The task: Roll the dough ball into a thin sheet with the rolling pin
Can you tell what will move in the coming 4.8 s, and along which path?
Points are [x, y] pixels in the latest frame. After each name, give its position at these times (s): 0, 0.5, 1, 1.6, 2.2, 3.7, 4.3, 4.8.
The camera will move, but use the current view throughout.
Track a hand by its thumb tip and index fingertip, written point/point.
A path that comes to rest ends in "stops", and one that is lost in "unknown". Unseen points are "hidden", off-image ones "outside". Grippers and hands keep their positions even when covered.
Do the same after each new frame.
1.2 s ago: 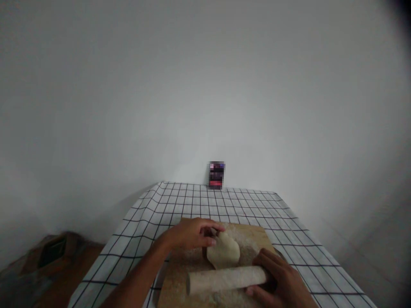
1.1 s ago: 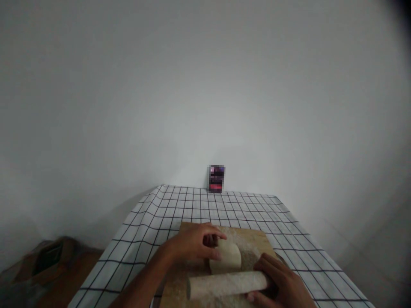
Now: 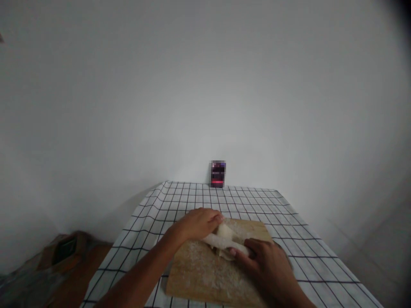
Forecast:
floured wooden rolling pin: [223, 245] [222, 247] [221, 257] [221, 242] [222, 253] [223, 268] [215, 286] [216, 278]
left hand: [225, 218]/[224, 224] [224, 229]/[229, 227] [216, 232]/[222, 222] [211, 221]/[214, 217] [210, 235]/[213, 224] [206, 245]/[214, 231] [229, 239]/[224, 227] [218, 244]/[235, 242]
right hand: [232, 248]/[247, 264] [230, 252]/[245, 264] [229, 265]/[242, 267] [235, 227]/[238, 233] [239, 245]/[238, 244] [235, 279]/[246, 268] [237, 296]/[245, 277] [235, 289]/[246, 275]

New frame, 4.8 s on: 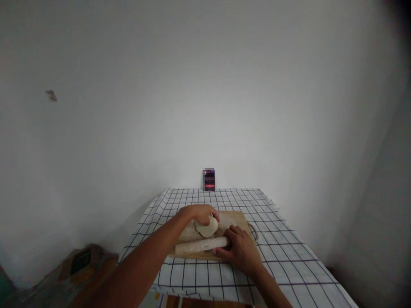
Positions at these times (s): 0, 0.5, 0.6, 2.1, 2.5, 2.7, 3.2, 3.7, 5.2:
floured wooden rolling pin: [203, 246] [209, 221] [207, 227] [215, 226] [215, 232] [213, 235] [212, 228] [212, 233] [211, 239]
left hand: [205, 226]/[218, 225] [206, 209]/[205, 217] [202, 212]/[203, 218] [212, 216]/[218, 214] [216, 226]/[217, 217] [220, 235]/[218, 217] [216, 232]/[218, 219] [215, 243]/[217, 219] [216, 245]/[219, 222]
right hand: [215, 251]/[224, 243] [217, 226]/[229, 228] [214, 226]/[228, 230] [222, 212]/[224, 219] [225, 219]/[223, 221] [225, 224]/[225, 229] [222, 212]/[229, 228] [224, 221]/[227, 234] unknown

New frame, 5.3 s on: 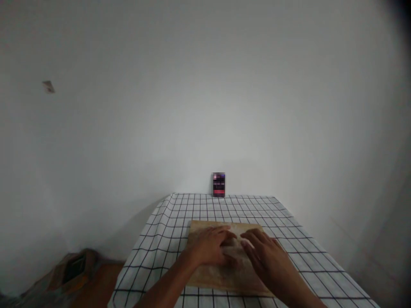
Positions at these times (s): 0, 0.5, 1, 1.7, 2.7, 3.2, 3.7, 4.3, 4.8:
floured wooden rolling pin: [230, 258] [226, 234] [227, 237] [230, 245] [232, 255] [228, 238] [231, 244] [230, 244] [230, 253]
left hand: [238, 269]/[237, 237] [219, 211]/[225, 217] [223, 220]/[220, 230] [220, 235]/[222, 225] [220, 243]/[219, 232] [217, 224]/[222, 228] unknown
right hand: [244, 245]/[240, 246] [247, 226]/[255, 243] [242, 224]/[250, 239] [239, 236]/[241, 241] [242, 262]/[238, 245] [240, 242]/[252, 246] [246, 249]/[256, 255] [238, 247]/[248, 254] [238, 261]/[240, 245]

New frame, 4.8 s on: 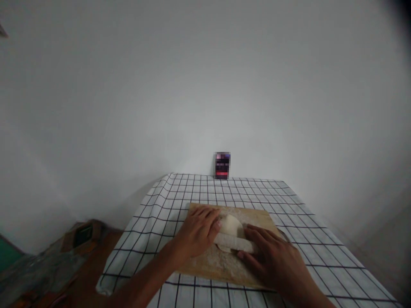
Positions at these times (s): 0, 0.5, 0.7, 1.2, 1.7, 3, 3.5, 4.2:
floured wooden rolling pin: [231, 242] [230, 234] [230, 233] [235, 242] [233, 245] [234, 247] [236, 250] [234, 242]
left hand: [219, 224]/[225, 213] [220, 223]/[217, 206] [219, 222]/[217, 206] [223, 234]/[222, 215] [222, 235]/[221, 217] [223, 232]/[219, 212] [224, 235]/[219, 214] [224, 227]/[218, 211]
right hand: [240, 251]/[242, 233] [240, 235]/[256, 242] [243, 218]/[248, 227] [253, 234]/[242, 226] [252, 235]/[243, 231] [251, 236]/[244, 227] [251, 242]/[244, 231] [250, 233]/[244, 226]

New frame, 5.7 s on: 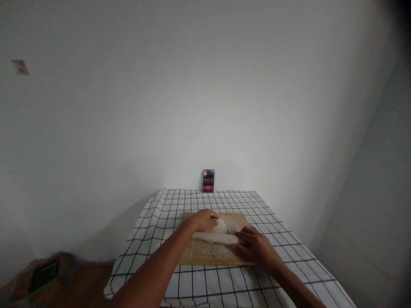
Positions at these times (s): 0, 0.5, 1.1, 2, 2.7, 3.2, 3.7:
floured wooden rolling pin: [218, 238] [221, 228] [224, 236] [225, 241] [222, 233] [227, 245] [228, 247]
left hand: [217, 223]/[220, 219] [214, 224]/[218, 216] [215, 227]/[212, 214] [213, 235]/[214, 219] [211, 219]/[212, 216] [214, 233]/[211, 219] [213, 233]/[211, 220]
right hand: [234, 244]/[232, 238] [226, 217]/[226, 223] [233, 240]/[228, 228] [234, 248]/[230, 234] [232, 226]/[233, 229] [237, 252]/[236, 238] [238, 254]/[238, 245]

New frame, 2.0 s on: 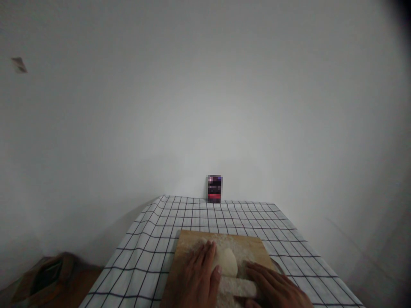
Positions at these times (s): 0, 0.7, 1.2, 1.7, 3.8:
floured wooden rolling pin: [234, 287] [230, 271] [236, 293] [237, 299] [235, 275]
left hand: [216, 274]/[219, 248] [214, 248]/[216, 242] [218, 274]/[215, 248] [216, 273]/[214, 248] unknown
right hand: [248, 301]/[242, 272] [245, 263]/[245, 266] [252, 307]/[251, 279] outside/[254, 295] [243, 286]/[241, 273]

